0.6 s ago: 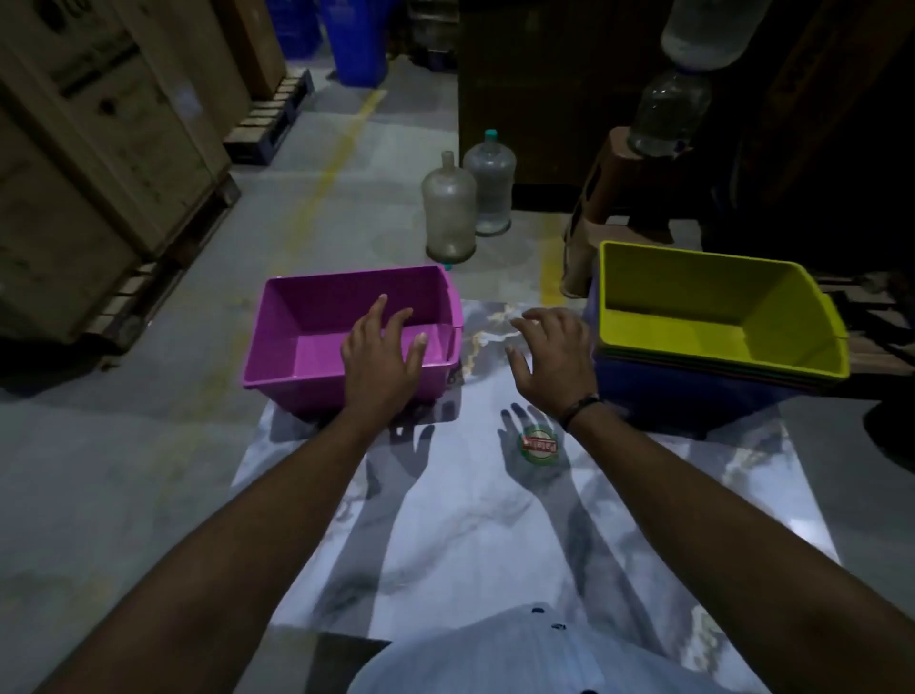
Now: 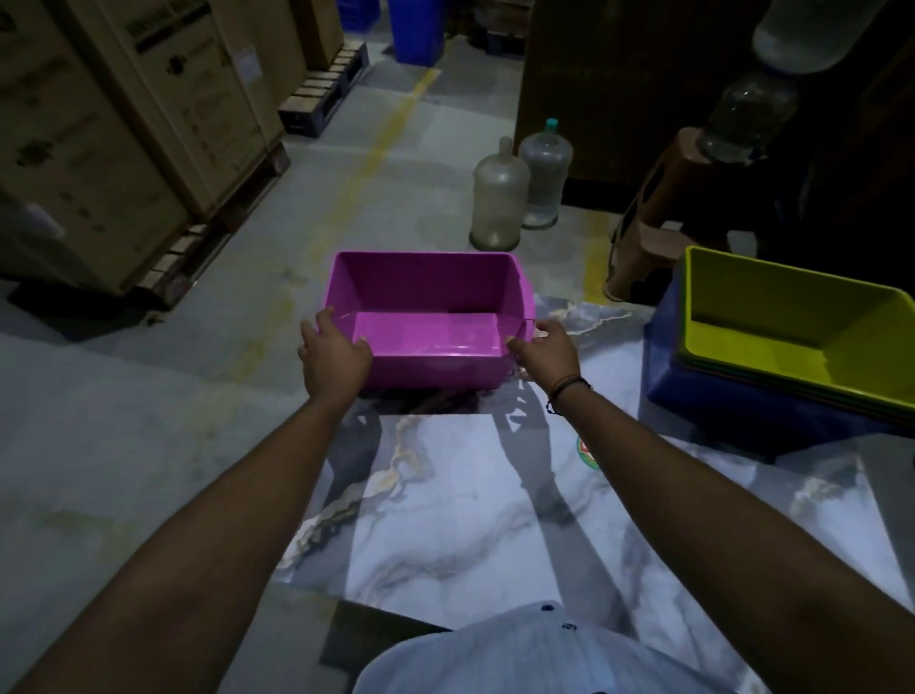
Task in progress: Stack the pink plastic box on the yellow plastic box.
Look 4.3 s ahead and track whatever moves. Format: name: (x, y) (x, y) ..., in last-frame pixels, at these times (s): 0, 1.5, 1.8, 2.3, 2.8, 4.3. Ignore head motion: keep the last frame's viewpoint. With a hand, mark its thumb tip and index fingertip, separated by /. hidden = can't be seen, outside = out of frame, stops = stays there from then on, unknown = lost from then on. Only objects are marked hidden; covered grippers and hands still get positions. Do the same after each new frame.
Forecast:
pink plastic box: (427, 319) (526, 344) (550, 342) (548, 386) (563, 304) outside
left hand: (359, 344)/(333, 317) (407, 394)/(420, 392) (413, 297)/(417, 332) (418, 280)/(410, 324) (425, 258)/(426, 277) (791, 259)/(801, 243)
right hand: (504, 340)/(528, 327) (565, 366)/(592, 335) (691, 307)/(683, 322) (689, 333)/(688, 341) (701, 321)/(709, 299) outside

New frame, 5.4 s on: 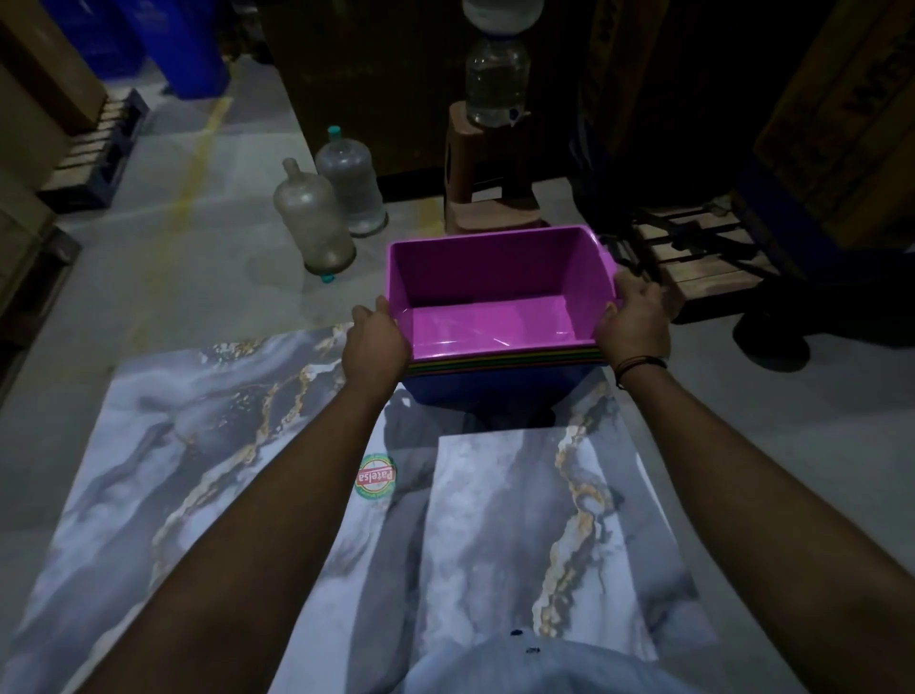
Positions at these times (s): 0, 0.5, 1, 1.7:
pink plastic box: (499, 295) (498, 298) (495, 304) (485, 308)
left hand: (392, 324)/(385, 314) (397, 324)/(386, 314) (376, 362)/(384, 390) (340, 429)/(348, 425)
right hand: (614, 308)/(615, 278) (610, 306)/(614, 277) (584, 359)/(617, 337) (452, 414)/(463, 356)

